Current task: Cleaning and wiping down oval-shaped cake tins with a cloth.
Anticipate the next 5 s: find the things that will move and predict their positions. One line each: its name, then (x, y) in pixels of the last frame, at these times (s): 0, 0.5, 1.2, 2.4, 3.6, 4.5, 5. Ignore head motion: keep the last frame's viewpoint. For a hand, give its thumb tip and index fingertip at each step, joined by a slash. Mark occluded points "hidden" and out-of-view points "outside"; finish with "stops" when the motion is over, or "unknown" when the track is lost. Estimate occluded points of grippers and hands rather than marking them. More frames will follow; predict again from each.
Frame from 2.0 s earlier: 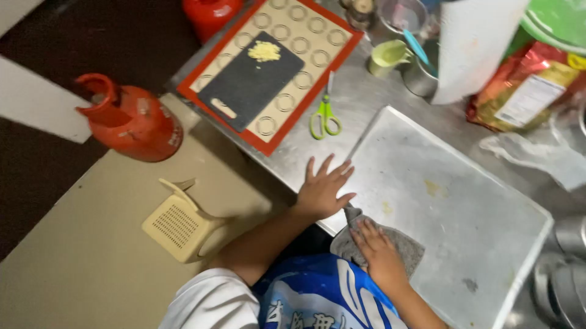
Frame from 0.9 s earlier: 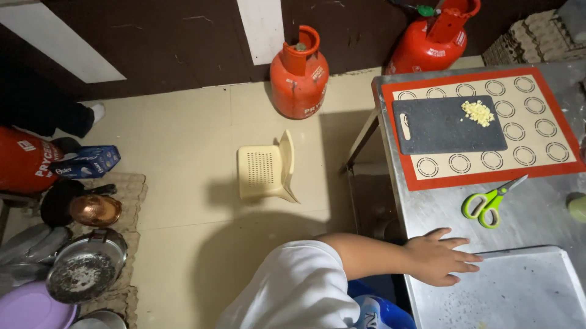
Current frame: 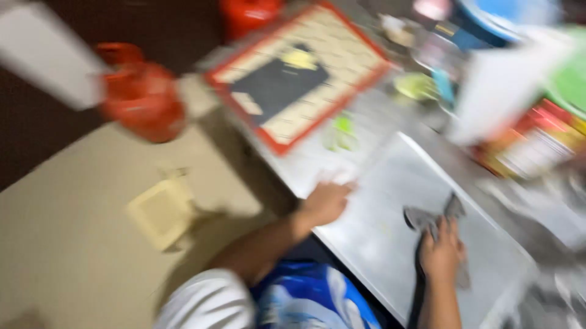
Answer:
grey cleaning cloth: (438, 234) (408, 283) (370, 249) (379, 250) (378, 250) (376, 247) (374, 248)
left hand: (342, 201)/(357, 186) (344, 208)/(355, 189) (335, 204)/(342, 178) (337, 204)/(345, 187) stops
right hand: (424, 230)/(439, 217) (396, 286)/(407, 263) (360, 254)/(367, 243) (344, 251)/(371, 223) (343, 252)/(370, 223) (344, 254)/(371, 218) (343, 255)/(369, 218)

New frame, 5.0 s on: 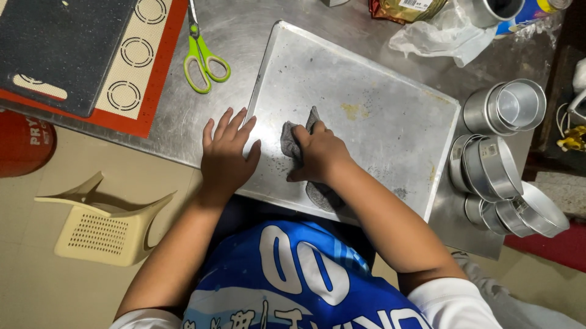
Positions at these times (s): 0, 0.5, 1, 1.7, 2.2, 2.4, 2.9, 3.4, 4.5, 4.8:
grey cleaning cloth: (317, 159) (316, 159) (315, 160) (315, 159) (313, 159) (313, 159) (312, 160) (311, 160) (322, 170) (325, 177)
right hand: (292, 185)/(298, 132) (295, 185)/(298, 131) (293, 185)/(298, 132) (294, 186)/(298, 133) (293, 188)/(297, 134) (290, 185)/(298, 134) (296, 184)/(295, 137) (294, 185)/(294, 144) (316, 171)/(302, 153) (312, 176)/(309, 160)

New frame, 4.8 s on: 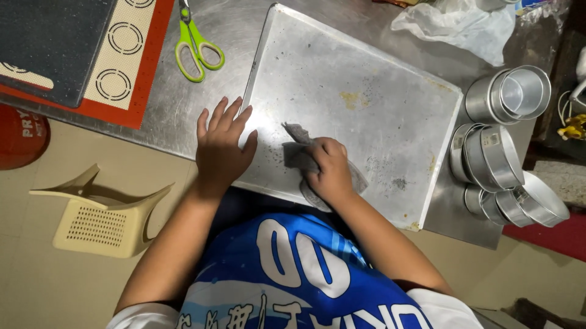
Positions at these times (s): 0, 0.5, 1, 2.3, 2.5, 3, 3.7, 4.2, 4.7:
grey cleaning cloth: (322, 168) (339, 167) (336, 165) (328, 166) stops
right hand: (309, 167)/(306, 151) (313, 180)/(331, 141) (306, 186)/(324, 134) (307, 181)/(315, 134) (309, 177)/(314, 138) (305, 180)/(312, 136) stops

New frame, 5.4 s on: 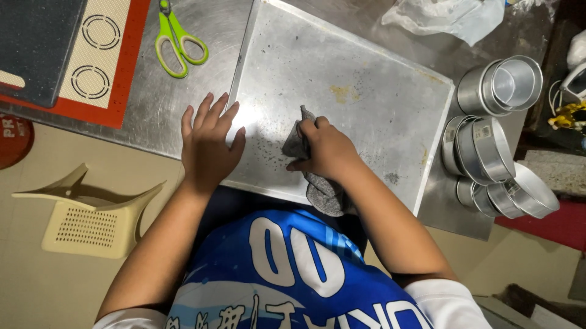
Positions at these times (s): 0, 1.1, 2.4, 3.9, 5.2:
grey cleaning cloth: (317, 161) (350, 173) (391, 173) (334, 170) (320, 181)
left hand: (241, 131)/(236, 105) (245, 131)/(242, 106) (247, 134)/(243, 108) (280, 173)/(282, 174) (269, 180)/(268, 179)
right hand: (293, 175)/(302, 128) (326, 167)/(318, 152) (357, 162)/(377, 142) (381, 183)/(424, 159) (367, 199)/(382, 181)

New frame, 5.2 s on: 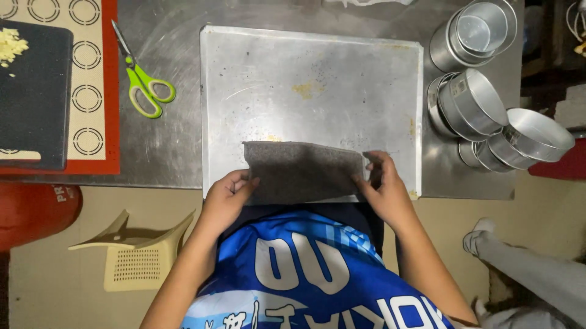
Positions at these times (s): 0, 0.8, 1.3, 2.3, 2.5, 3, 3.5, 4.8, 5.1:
grey cleaning cloth: (305, 173) (317, 132) (305, 140) (299, 153) (300, 150) (299, 141) stops
left hand: (256, 184)/(257, 183) (251, 155)/(250, 146) (242, 139)/(244, 138) (256, 175)/(243, 183) (250, 166)/(248, 163) (245, 142)/(237, 143) (244, 142)/(234, 141) (262, 145)/(258, 122) (254, 147)/(244, 139)
right hand: (357, 179)/(369, 157) (384, 151)/(383, 148) (373, 125)/(366, 120) (360, 165)/(358, 165) (363, 159)/(363, 154) (353, 112)/(354, 106) (350, 109)/(358, 94) (327, 131)/(339, 109) (334, 135)/(347, 118)

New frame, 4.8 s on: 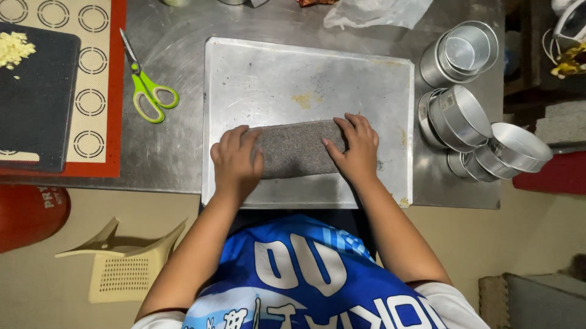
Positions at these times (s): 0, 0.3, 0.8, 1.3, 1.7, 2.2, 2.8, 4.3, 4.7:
grey cleaning cloth: (296, 150) (297, 152) (298, 159) (301, 159) (293, 161) (293, 165) (300, 157) (304, 168) (297, 171)
left hand: (262, 153)/(258, 131) (253, 155)/(244, 147) (245, 161)/(240, 144) (276, 170)/(274, 137) (298, 182)/(297, 147) (306, 190)/(303, 156) (297, 195)/(302, 178) (283, 182)/(285, 169) (273, 177)/(275, 168)
right hand: (325, 142)/(337, 120) (331, 146)/(343, 130) (347, 156)/(354, 134) (323, 170)/(325, 140) (304, 177)/(306, 143) (316, 167)/(311, 142) (314, 164)/(325, 133) (334, 152)/(325, 142) (320, 167)/(326, 152)

